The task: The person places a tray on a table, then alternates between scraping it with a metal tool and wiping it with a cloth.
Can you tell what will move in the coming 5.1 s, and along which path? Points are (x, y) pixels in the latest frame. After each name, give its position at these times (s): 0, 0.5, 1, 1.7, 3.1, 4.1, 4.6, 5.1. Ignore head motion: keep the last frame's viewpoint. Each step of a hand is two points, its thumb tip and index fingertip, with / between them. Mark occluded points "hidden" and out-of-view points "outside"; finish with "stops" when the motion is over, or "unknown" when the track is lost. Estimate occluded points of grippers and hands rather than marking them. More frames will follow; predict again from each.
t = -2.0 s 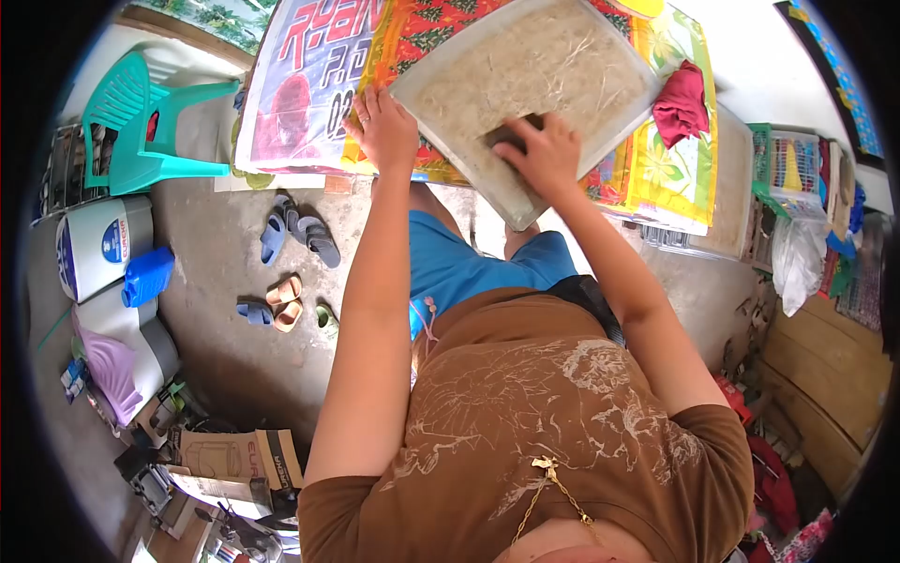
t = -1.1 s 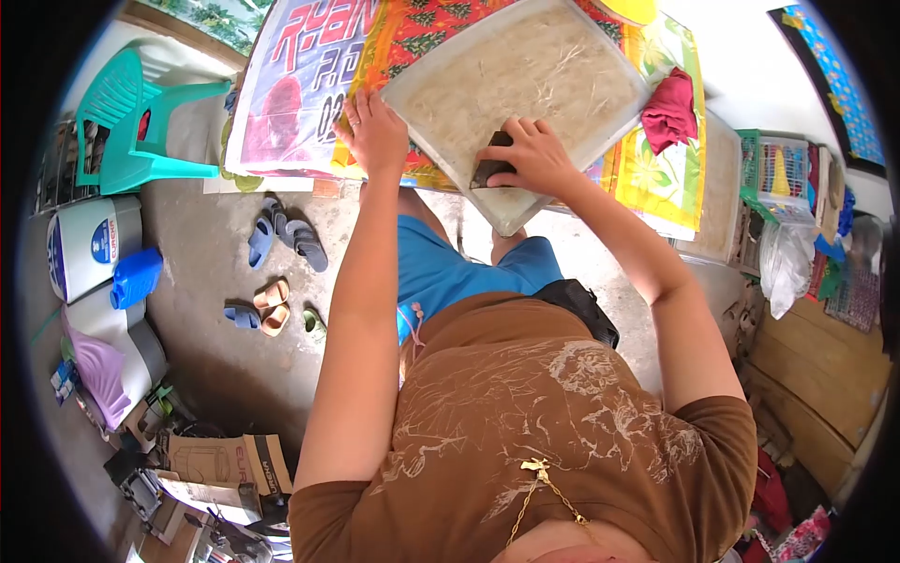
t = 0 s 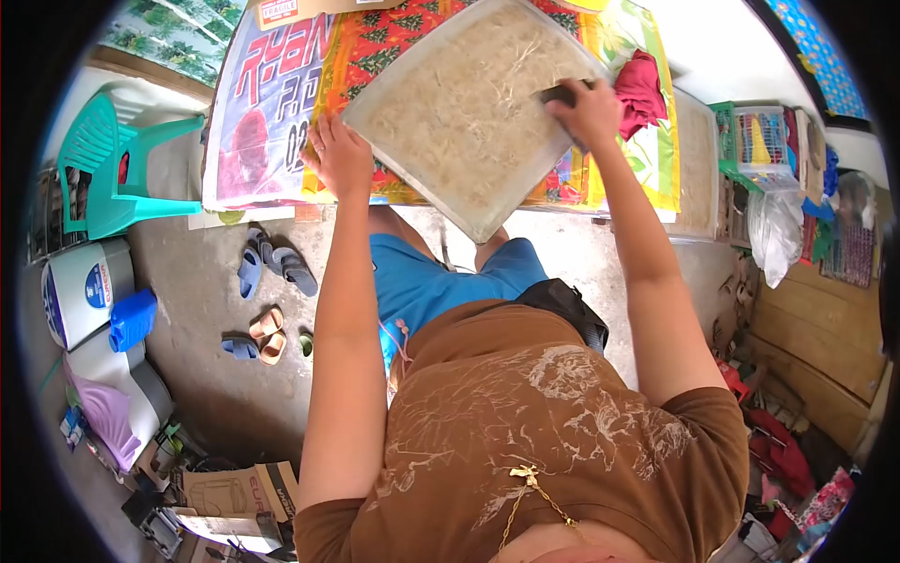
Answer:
dark flat scraper: (565, 99) (609, 93) (610, 88) (600, 89) (523, 36) (487, 113) (484, 114) (549, 92)
right hand: (552, 107)/(563, 85) (600, 83)/(625, 78) (603, 84)/(622, 73) (586, 85)/(605, 74) (508, 40)/(523, 21) (496, 128)/(526, 101) (486, 133)/(530, 99) (557, 73)/(557, 70)

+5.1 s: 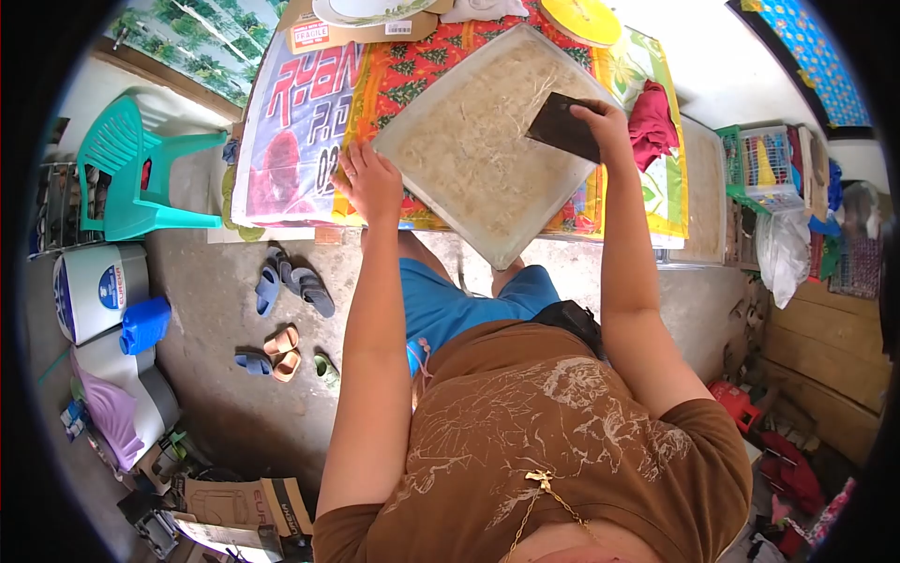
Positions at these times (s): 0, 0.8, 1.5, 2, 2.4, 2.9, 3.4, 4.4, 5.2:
dark flat scraper: (565, 127) (540, 137) (537, 149) (528, 147) (569, 107) (578, 83) (550, 102) (537, 124) (604, 108)
right hand: (572, 108)/(572, 105) (531, 112)/(547, 97) (570, 173)/(566, 164) (527, 151)/(568, 129) (571, 98)/(604, 86) (562, 85)/(612, 71) (541, 111)/(584, 83) (522, 139)/(572, 106) (588, 101)/(637, 99)

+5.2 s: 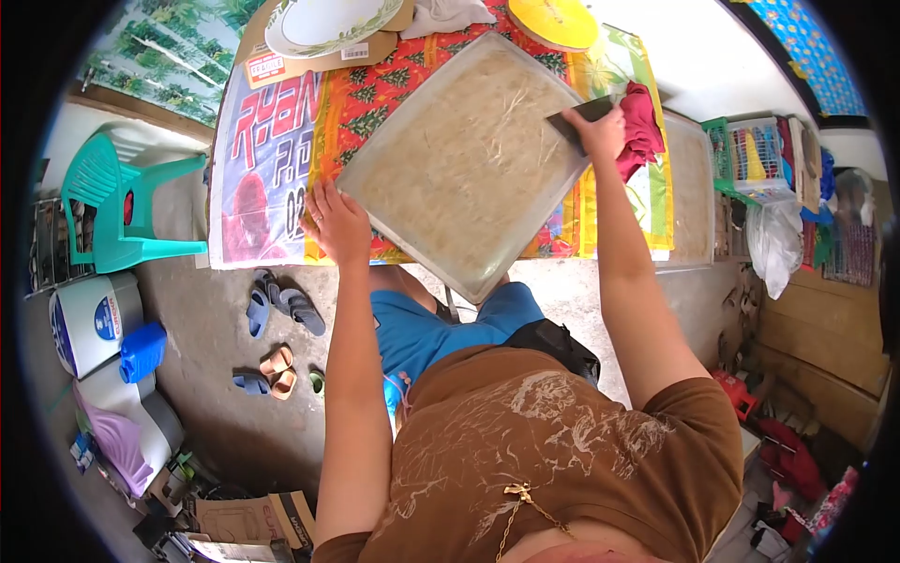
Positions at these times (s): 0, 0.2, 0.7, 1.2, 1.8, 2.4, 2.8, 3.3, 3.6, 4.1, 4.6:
dark flat scraper: (581, 120) (568, 124) (586, 122) (556, 86) (541, 64) (444, 117) (463, 93) (416, 127) (387, 150) (393, 151) (396, 177)
right hand: (563, 113)/(617, 107) (555, 118)/(604, 108) (572, 108)/(624, 118) (539, 78)/(589, 88) (526, 55)/(572, 69) (427, 122)/(471, 86) (445, 100)/(496, 68) (397, 137)/(443, 92) (374, 166)/(407, 107) (376, 166)/(421, 113) (382, 193)/(418, 135)

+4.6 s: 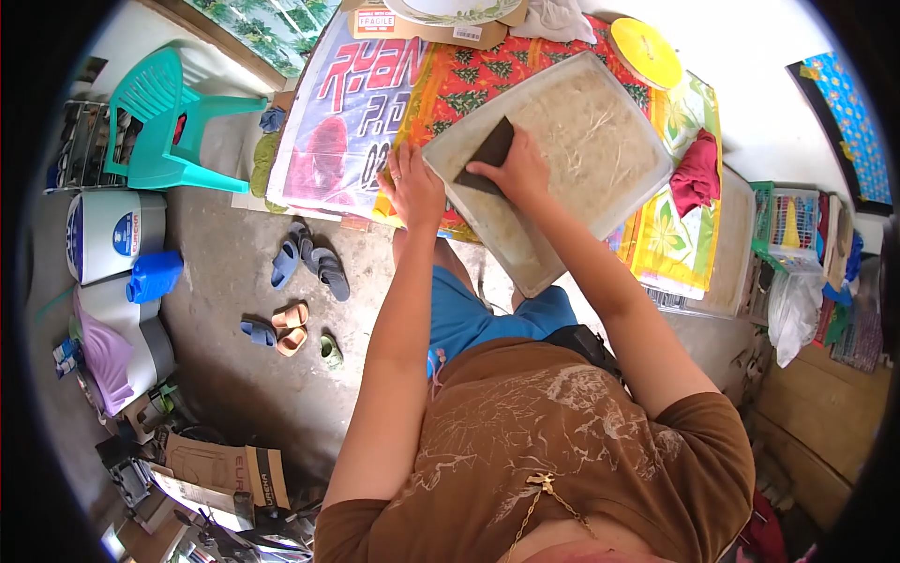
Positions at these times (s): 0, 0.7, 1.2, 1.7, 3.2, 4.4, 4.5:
dark flat scraper: (487, 158) (553, 187) (534, 214) (536, 231) (550, 225) (520, 200) (543, 183)
right hand: (470, 169)/(516, 125) (536, 186)/(589, 166) (517, 220)/(569, 188) (520, 240)/(571, 201) (533, 238)/(578, 198) (506, 217)/(540, 174) (521, 199)/(558, 162)

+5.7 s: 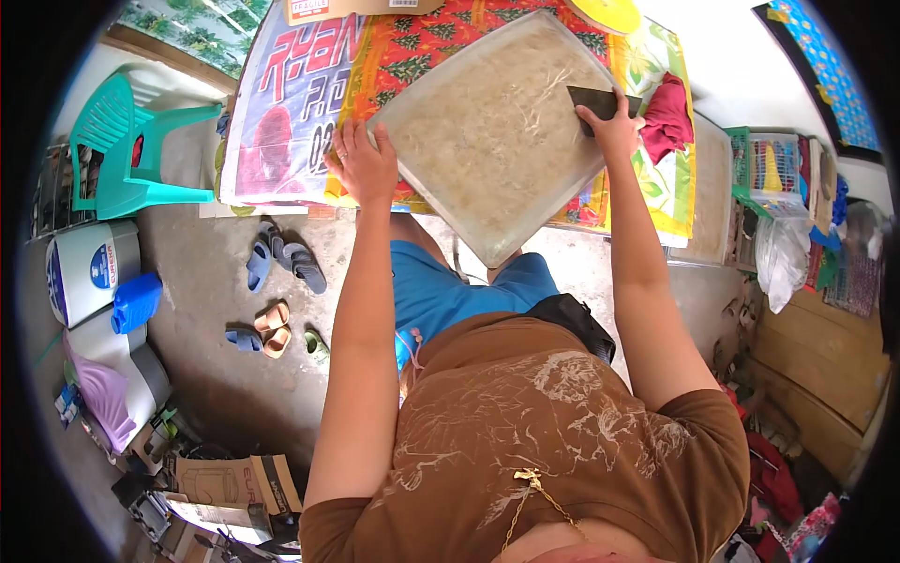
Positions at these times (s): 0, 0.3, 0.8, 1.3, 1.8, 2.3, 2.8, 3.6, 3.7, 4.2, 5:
dark flat scraper: (600, 106) (573, 110) (532, 127) (522, 92) (555, 45) (451, 150) (583, 129) (626, 132) (652, 113) (643, 107) (514, 196)
right hand: (575, 108)/(616, 89) (551, 115)/(588, 89) (517, 141)/(549, 101) (504, 111)/(531, 71) (533, 49)/(569, 29) (445, 185)/(456, 132) (560, 147)/(595, 110) (603, 140)/(644, 117) (632, 116)/(672, 98) (626, 117)/(672, 95) (503, 232)/(532, 162)

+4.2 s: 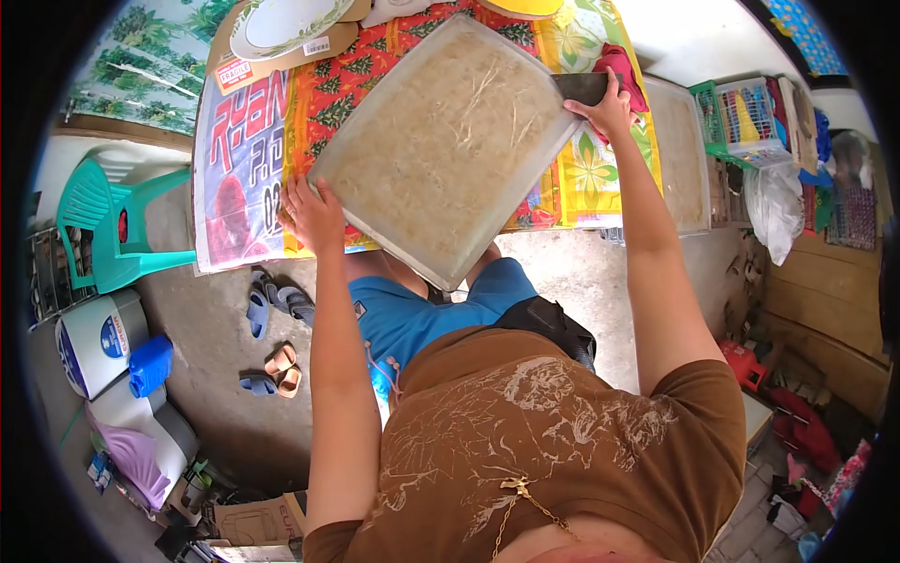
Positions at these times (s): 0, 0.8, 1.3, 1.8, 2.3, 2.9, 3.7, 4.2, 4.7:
dark flat scraper: (582, 89) (454, 218) (476, 176) (472, 167) (431, 195) (414, 220) (454, 150) (376, 155) (347, 158)
left hand: (321, 180)/(299, 175) (321, 181)/(299, 176) (319, 196)/(300, 190) (403, 256)/(417, 260) (405, 256)/(415, 251) (408, 278)/(414, 250) (409, 264)/(415, 248) (411, 268)/(412, 249) (386, 276)/(369, 246)
right hand: (565, 104)/(611, 68) (452, 255)/(463, 181) (462, 203)/(502, 136) (457, 192)/(502, 128) (421, 222)/(441, 158) (407, 248)/(424, 187) (433, 168)/(471, 116) (374, 178)/(376, 121) (336, 180)/(337, 139)

